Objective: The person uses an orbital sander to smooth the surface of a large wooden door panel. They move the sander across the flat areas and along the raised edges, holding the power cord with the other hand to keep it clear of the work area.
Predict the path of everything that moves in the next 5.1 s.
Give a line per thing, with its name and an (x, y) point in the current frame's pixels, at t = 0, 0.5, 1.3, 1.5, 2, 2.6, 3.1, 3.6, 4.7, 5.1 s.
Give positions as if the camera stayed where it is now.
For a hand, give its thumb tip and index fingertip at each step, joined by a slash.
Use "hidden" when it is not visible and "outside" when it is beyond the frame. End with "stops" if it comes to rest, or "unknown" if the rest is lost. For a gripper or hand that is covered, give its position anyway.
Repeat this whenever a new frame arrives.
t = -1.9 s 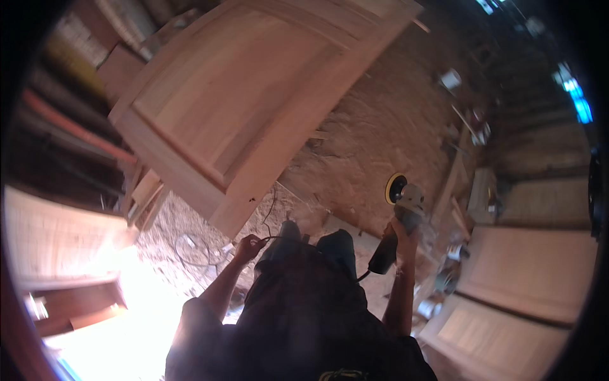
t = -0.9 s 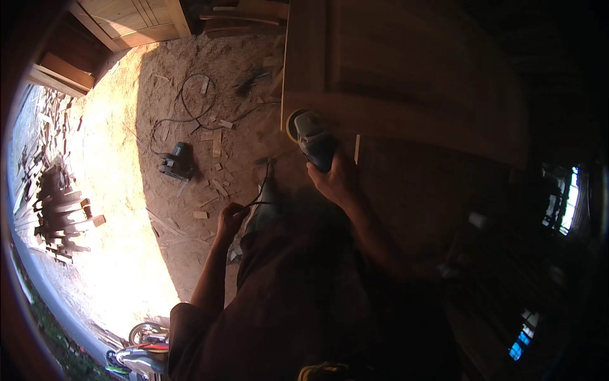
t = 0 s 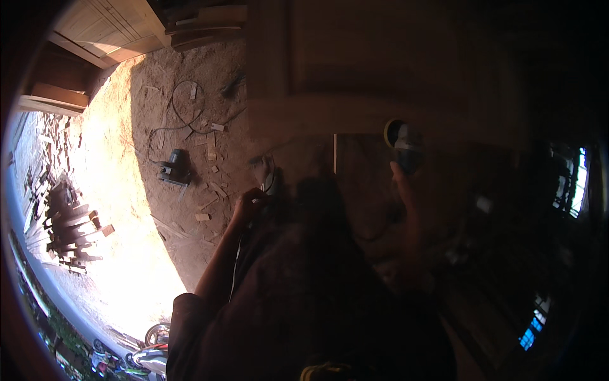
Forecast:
power sander with yellow disc: (406, 150) (286, 131) (425, 147) (344, 129) (358, 123) (441, 140) (425, 145) (283, 137) (412, 151) (445, 154)
black power cord: (269, 190) (250, 192) (263, 176) (260, 184) (260, 182) (291, 178) (292, 200) (263, 209) (303, 196) (332, 192)
left hand: (268, 201)/(266, 197) (238, 197)/(236, 196) (276, 192)/(274, 187) (256, 190)/(253, 186) (259, 193)/(256, 192) (308, 193)/(304, 188) (295, 201)/(290, 200) (256, 220)/(252, 220) (300, 196)/(294, 193) (332, 194)/(326, 189)
right hand: (390, 166)/(399, 165) (284, 156)/(300, 135) (411, 156)/(413, 160) (331, 152)/(341, 141) (345, 139)/(360, 126) (431, 152)/(433, 151) (413, 157)/(415, 153) (282, 163)/(295, 137) (401, 165)/(411, 159) (435, 165)/(444, 161)

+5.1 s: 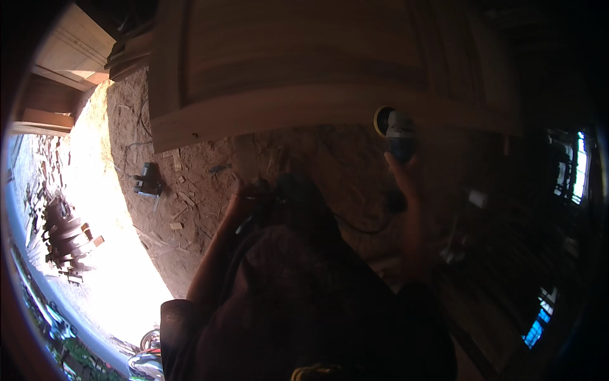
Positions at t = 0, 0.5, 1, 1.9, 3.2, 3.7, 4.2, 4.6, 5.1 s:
power sander with yellow disc: (400, 140) (417, 137) (197, 133) (392, 127) (261, 114) (368, 115) (430, 124) (437, 129) (245, 132)
black power cord: (266, 196) (264, 197) (228, 211) (277, 189) (252, 201) (278, 191) (317, 187) (323, 193) (276, 204)
left hand: (266, 199)/(261, 193) (260, 207)/(257, 205) (220, 223)/(217, 225) (275, 191)/(270, 189) (237, 210)/(233, 211) (270, 196)/(265, 194) (305, 189)/(300, 185) (304, 196)/(297, 193) (268, 216)/(263, 218)
right hand: (386, 154)/(402, 149) (402, 147)/(403, 150) (205, 159)/(214, 131) (381, 143)/(391, 137) (260, 141)/(275, 117) (357, 132)/(373, 116) (419, 134)/(427, 131) (427, 139)/(426, 139) (255, 159)/(267, 134)

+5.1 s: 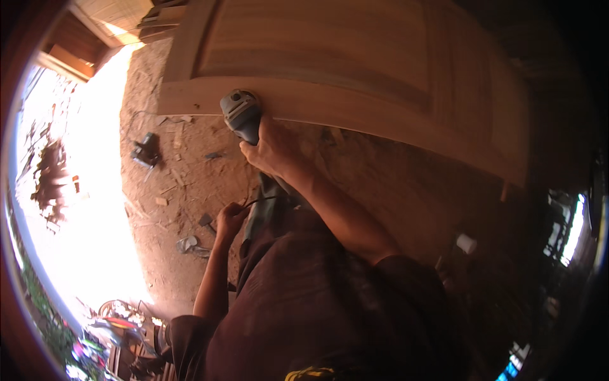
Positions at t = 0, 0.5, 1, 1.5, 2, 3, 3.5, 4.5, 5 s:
power sander with yellow disc: (244, 116) (343, 136) (415, 159) (465, 177) (334, 109) (446, 155) (477, 169) (427, 161) (466, 177)
black power cord: (259, 199) (281, 196) (314, 190) (379, 212) (309, 185) (415, 213) (427, 203) (429, 234) (431, 220)
left hand: (248, 209)/(243, 210) (266, 196)/(260, 195) (308, 190)/(302, 188) (340, 197)/(334, 193) (298, 191)/(290, 192) (335, 114)/(325, 98) (328, 104)/(306, 80) (327, 100)/(311, 78) (318, 100)/(304, 77)
right hand: (246, 143)/(264, 124) (336, 157)/(353, 139) (406, 172)/(419, 162) (456, 180)/(458, 179) (333, 138)/(339, 113) (438, 165)/(445, 158) (470, 173)/(473, 172) (423, 177)/(432, 164) (459, 185)/(465, 179)

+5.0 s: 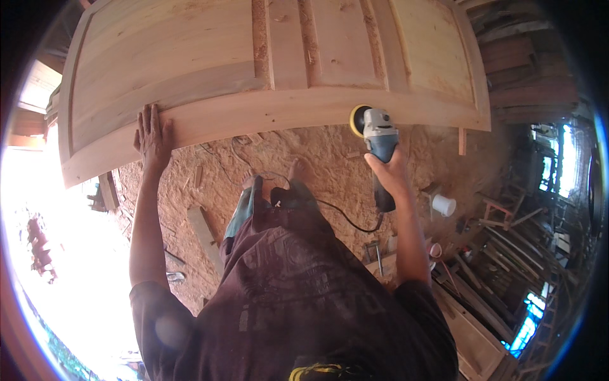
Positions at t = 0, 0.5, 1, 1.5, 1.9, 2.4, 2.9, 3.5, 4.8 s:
power sander with yellow disc: (380, 141) (394, 133) (276, 113) (389, 115) (434, 125) (416, 135) (290, 129) (386, 140) (229, 126)
black power cord: (338, 211) (339, 204) (328, 206) (365, 190) (384, 179) (367, 186) (270, 149) (370, 206) (311, 194)
left hand: (169, 121)/(151, 106) (169, 134)/(142, 125) (176, 134)/(148, 123) (161, 142)/(136, 131) (146, 146)/(127, 138) (154, 139)/(133, 133) (167, 134)/(143, 127) (162, 135)/(139, 128) (238, 235)/(239, 232)
right hand: (368, 156)/(382, 143) (378, 144)/(385, 144) (276, 138)/(292, 117) (381, 130)/(394, 117) (425, 131)/(431, 127) (406, 146)/(408, 145) (294, 154)/(306, 135) (378, 156)/(390, 144) (236, 152)/(246, 124)

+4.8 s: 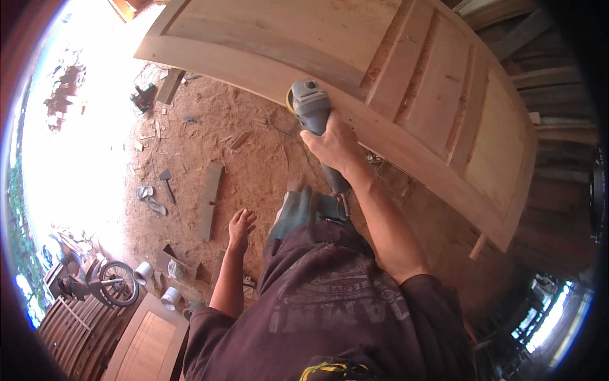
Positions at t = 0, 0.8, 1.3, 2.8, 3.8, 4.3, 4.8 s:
power sander with yellow disc: (312, 110) (422, 181) (463, 220) (434, 182) (490, 244) (418, 183) (463, 227)
black power cord: (342, 210) (386, 243) (406, 250) (408, 248) (430, 251) (398, 170) (432, 268)
left hand: (245, 209)/(247, 208) (288, 100)/(284, 105) (272, 98)/(268, 104) (274, 102)/(269, 108) (343, 105)/(317, 80) (359, 110)/(333, 85) (352, 108)/(328, 83)
right hand: (305, 133)/(325, 118) (410, 195)/(426, 186) (451, 227)/(458, 224) (424, 195)/(437, 185) (484, 243)/(485, 242) (414, 209)/(423, 196) (454, 237)/(462, 232)

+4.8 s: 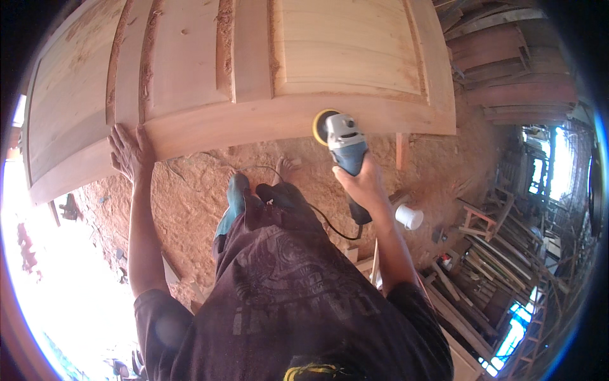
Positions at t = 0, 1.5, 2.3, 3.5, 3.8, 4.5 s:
power sander with yellow disc: (346, 146) (337, 120) (284, 145) (401, 148) (433, 149) (341, 124)
black power cord: (327, 221) (342, 214) (234, 179) (348, 210) (349, 196) (354, 206)
left hand: (140, 127)/(115, 126) (140, 128)/(115, 128) (140, 123)/(115, 123) (128, 128)/(106, 127) (126, 130)/(103, 128) (203, 104)/(176, 89)
right hand: (336, 167)/(352, 152) (329, 142)/(346, 127) (280, 179)/(291, 153) (391, 164)/(398, 158) (421, 156)/(424, 156) (338, 148)/(352, 131)

